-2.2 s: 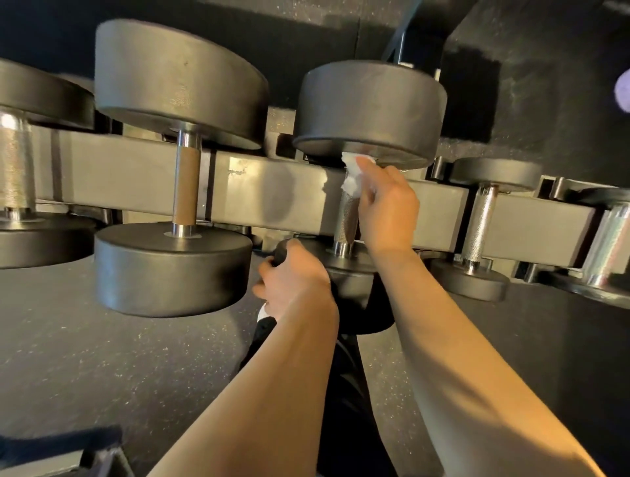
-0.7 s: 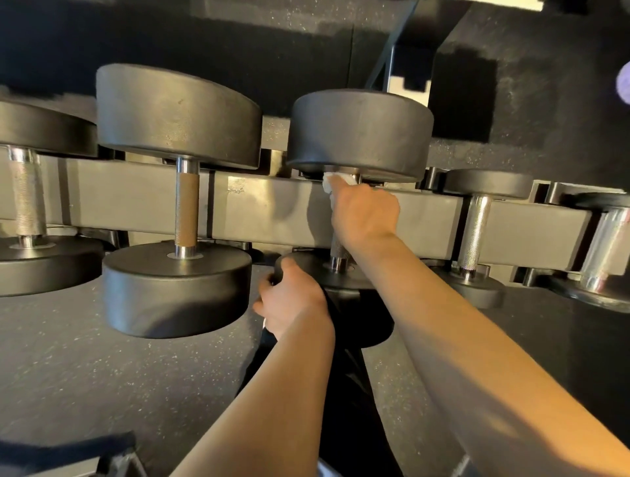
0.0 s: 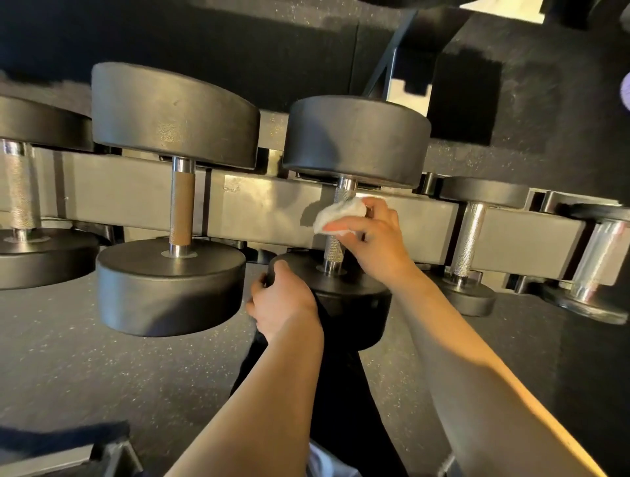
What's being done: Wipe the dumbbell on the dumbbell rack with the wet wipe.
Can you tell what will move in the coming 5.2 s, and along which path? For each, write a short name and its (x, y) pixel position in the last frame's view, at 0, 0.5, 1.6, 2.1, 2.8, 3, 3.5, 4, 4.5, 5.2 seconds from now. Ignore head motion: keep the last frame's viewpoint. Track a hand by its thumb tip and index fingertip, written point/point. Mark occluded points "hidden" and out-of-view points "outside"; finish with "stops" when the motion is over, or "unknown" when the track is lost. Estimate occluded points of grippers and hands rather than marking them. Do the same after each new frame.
white wet wipe: (339, 214) (341, 193) (328, 228) (352, 235) (357, 197) (357, 208) (342, 207) (345, 209) (350, 219) (332, 200)
right hand: (333, 233)/(322, 224) (346, 191)/(331, 187) (330, 240)/(315, 236) (346, 229)/(347, 226) (355, 190)/(360, 188) (353, 188)/(349, 191) (352, 190)/(336, 194) (347, 216)/(340, 202) (338, 204)/(322, 219) (330, 192)/(325, 194)

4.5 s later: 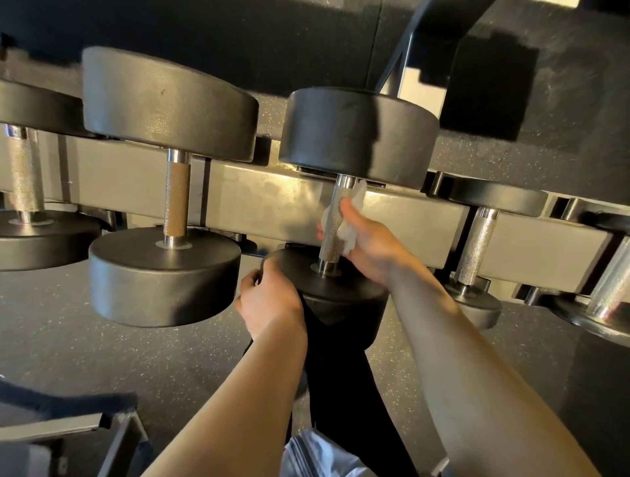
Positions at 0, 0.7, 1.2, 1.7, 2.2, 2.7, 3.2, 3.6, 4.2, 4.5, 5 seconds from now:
white wet wipe: (348, 218) (330, 197) (329, 209) (362, 227) (360, 227) (368, 229) (354, 229) (355, 212) (328, 235) (335, 217) (326, 208)
right hand: (336, 202)/(319, 217) (328, 190)/(323, 191) (350, 185)/(338, 184) (370, 228)/(363, 205) (347, 217)/(342, 217) (368, 224)/(359, 206) (355, 208)/(337, 207) (362, 195)/(345, 193) (331, 234)/(324, 220) (333, 234)/(330, 212) (317, 227)/(316, 198)

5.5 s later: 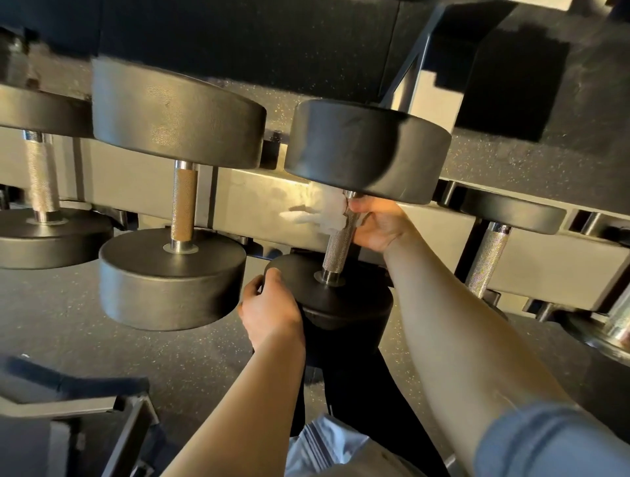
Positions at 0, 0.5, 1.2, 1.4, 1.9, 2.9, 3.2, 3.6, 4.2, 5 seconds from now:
white wet wipe: (325, 209) (337, 238) (342, 205) (335, 230) (200, 205) (182, 176) (180, 212) (180, 179) (176, 184) (182, 234)
left hand: (270, 275)/(264, 274) (269, 273)/(264, 273) (268, 270)/(260, 271) (272, 269)/(267, 272) (99, 254)/(112, 254) (136, 235)/(133, 226) (127, 229)/(138, 226) (129, 231)/(141, 230) (122, 231)/(136, 230) (120, 228)/(134, 229)
right hand: (333, 207)/(317, 191) (321, 268)/(322, 228) (331, 185)/(358, 188) (332, 225)/(351, 221) (169, 200)/(198, 200) (172, 156)/(202, 167) (165, 204)/(204, 209) (177, 149)/(202, 167) (175, 153)/(175, 177) (171, 245)/(189, 252)

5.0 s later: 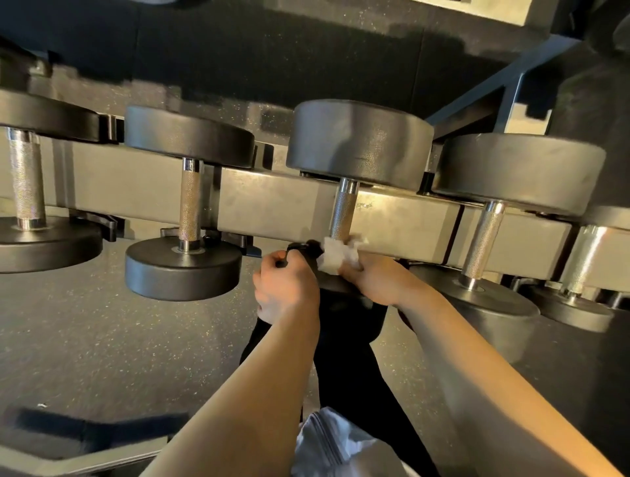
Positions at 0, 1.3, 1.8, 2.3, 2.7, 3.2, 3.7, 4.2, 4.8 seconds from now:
white wet wipe: (339, 255) (337, 259) (344, 257) (343, 258) (316, 253) (347, 228) (333, 229) (345, 203) (342, 201)
right hand: (336, 266)/(340, 271) (343, 264)/(350, 264) (347, 263)/(355, 251) (346, 264)/(350, 251) (319, 257)/(330, 246) (338, 234)/(338, 242) (322, 230)/(337, 224) (333, 210)/(336, 211) (339, 215)/(340, 208)

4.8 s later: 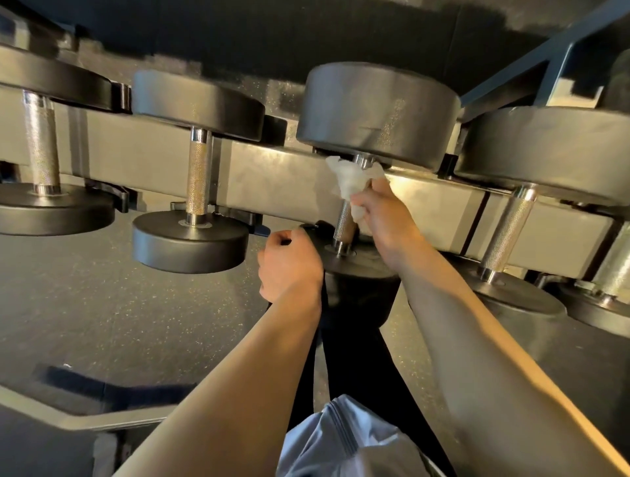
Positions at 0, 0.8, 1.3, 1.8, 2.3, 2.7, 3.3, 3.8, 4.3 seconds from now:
white wet wipe: (353, 178) (344, 166) (345, 169) (349, 173) (362, 174) (334, 170) (352, 179) (373, 203) (342, 186)
left hand: (290, 235)/(297, 234) (291, 237)/(294, 232) (292, 236)/(291, 232) (292, 236)/(290, 232) (293, 237)/(296, 234) (292, 237)/(295, 234) (294, 235)/(297, 234) (370, 199)/(368, 195) (326, 189)/(313, 164)
right hand: (350, 193)/(351, 185) (364, 157)/(366, 165) (350, 163)/(365, 161) (371, 152)/(378, 183) (376, 156)/(388, 177) (350, 150)/(353, 174) (364, 164)/(357, 172) (376, 193)/(370, 188) (348, 190)/(350, 189)

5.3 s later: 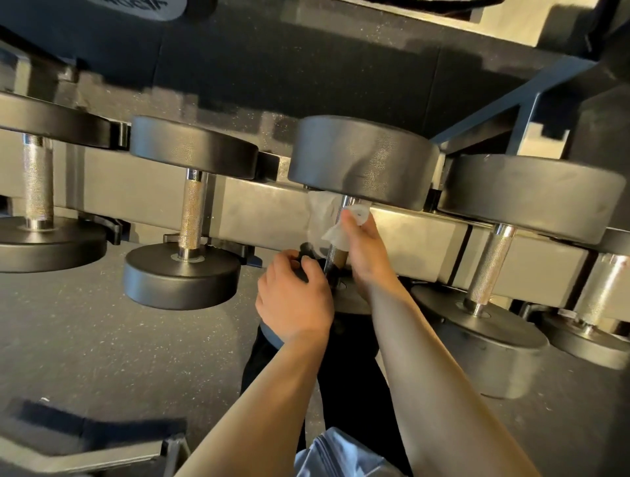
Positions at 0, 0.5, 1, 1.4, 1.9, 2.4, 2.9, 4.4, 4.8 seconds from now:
white wet wipe: (333, 220) (330, 241) (322, 228) (319, 219) (335, 223) (333, 243) (330, 239) (339, 244) (194, 241)
left hand: (301, 258)/(301, 258) (300, 259)/(297, 257) (301, 263)/(296, 257) (297, 263)/(298, 257) (298, 264)/(299, 257) (298, 264)/(304, 261) (298, 262)/(303, 260) (268, 283)/(269, 271) (116, 297)/(112, 281)
right hand: (341, 208)/(339, 208) (318, 260)/(322, 244) (322, 263)/(323, 244) (325, 228)/(331, 217) (355, 203)/(347, 211) (328, 238)/(332, 241) (320, 261)/(316, 237) (341, 249)/(344, 266) (186, 237)/(196, 250)

